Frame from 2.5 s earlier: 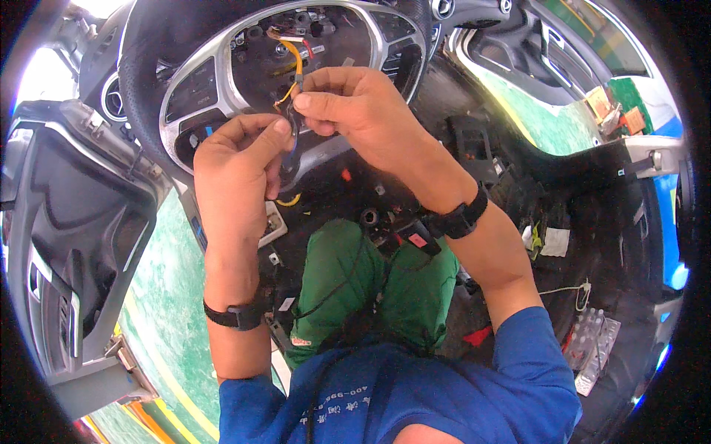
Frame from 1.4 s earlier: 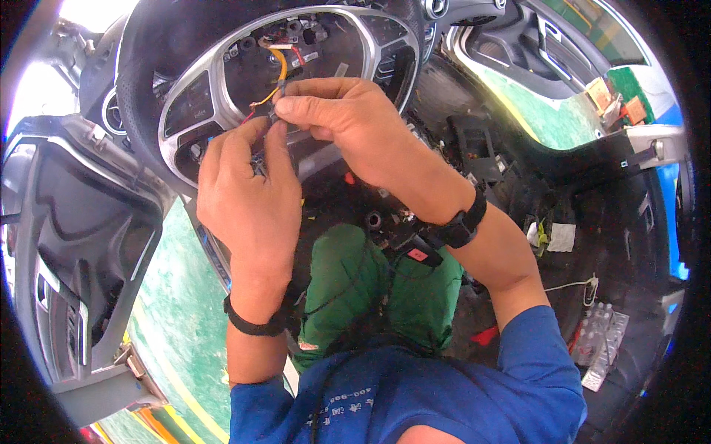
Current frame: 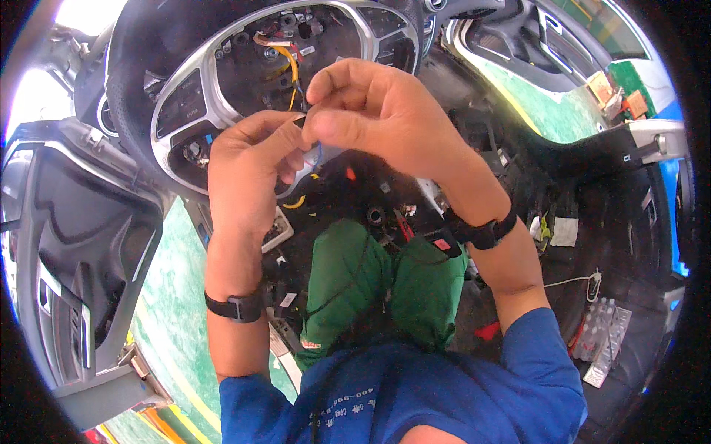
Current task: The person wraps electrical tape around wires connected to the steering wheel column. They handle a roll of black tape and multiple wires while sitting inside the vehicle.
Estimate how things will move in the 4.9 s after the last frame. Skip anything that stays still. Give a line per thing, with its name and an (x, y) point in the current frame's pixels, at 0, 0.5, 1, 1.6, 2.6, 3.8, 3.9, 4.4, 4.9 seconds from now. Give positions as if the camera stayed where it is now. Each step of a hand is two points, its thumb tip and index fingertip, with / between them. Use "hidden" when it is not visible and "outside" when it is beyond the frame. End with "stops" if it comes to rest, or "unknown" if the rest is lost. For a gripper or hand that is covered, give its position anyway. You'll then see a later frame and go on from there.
yellow-sleeved wire harness with red and blue leads: (295, 91) (282, 88) (285, 85) (291, 90) (281, 89) (274, 98) (271, 99) (270, 105) (286, 96)
left hand: (299, 119)/(302, 127) (286, 125)/(290, 130) (273, 126)/(275, 132) (272, 126)/(265, 130) (268, 128)/(257, 126) (273, 131)/(286, 140) (276, 133)/(285, 141) (282, 144)/(286, 149) (291, 149)/(284, 153)
right hand: (315, 104)/(323, 111) (289, 108)/(286, 110) (291, 104)/(286, 106) (295, 111)/(289, 114) (284, 112)/(278, 112) (279, 110)/(268, 116) (279, 112)/(267, 118) (279, 128)/(268, 128) (285, 120)/(281, 123)

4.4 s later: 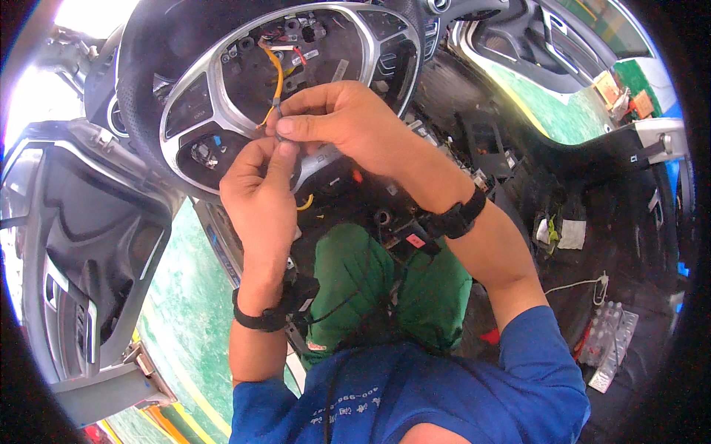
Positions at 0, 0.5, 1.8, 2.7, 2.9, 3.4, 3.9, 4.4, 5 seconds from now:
yellow-sleeved wire harness with red and blue leads: (276, 107) (291, 98) (307, 108) (315, 110) (302, 106) (228, 115) (220, 114) (313, 112) (309, 114)
roll of black tape: (383, 218) (383, 218) (383, 218) (383, 218) (383, 218) (383, 218) (392, 193) (403, 160) (406, 129)
left hand: (288, 145)/(292, 149) (296, 149)/(290, 153) (301, 127)/(305, 131) (311, 129)/(313, 134) (305, 123)/(308, 133) (227, 135)/(231, 130) (221, 147)/(218, 144) (291, 126)/(312, 127) (316, 139)/(319, 135)
right hand: (284, 128)/(274, 129) (290, 121)/(286, 124) (321, 131)/(330, 126) (332, 122)/(337, 135) (401, 111)/(395, 130) (413, 170)/(409, 178) (374, 221)/(367, 209) (402, 169)/(404, 151) (418, 136)/(385, 118)

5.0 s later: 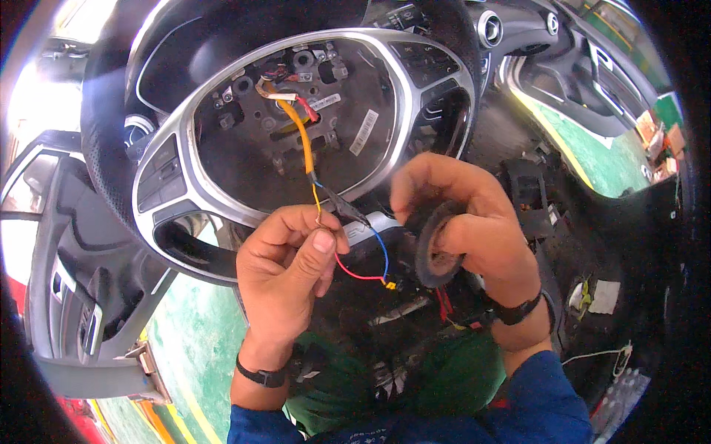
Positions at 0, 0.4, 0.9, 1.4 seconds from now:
roll of black tape: (438, 244) (403, 279) (420, 266) (388, 277)
left hand: (321, 229)/(329, 218) (323, 240)/(331, 230) (326, 239)/(329, 229) (327, 271)/(315, 235)
right hand: (457, 234)/(416, 205) (375, 249)/(370, 238) (407, 206)/(390, 216) (384, 224)/(363, 226)

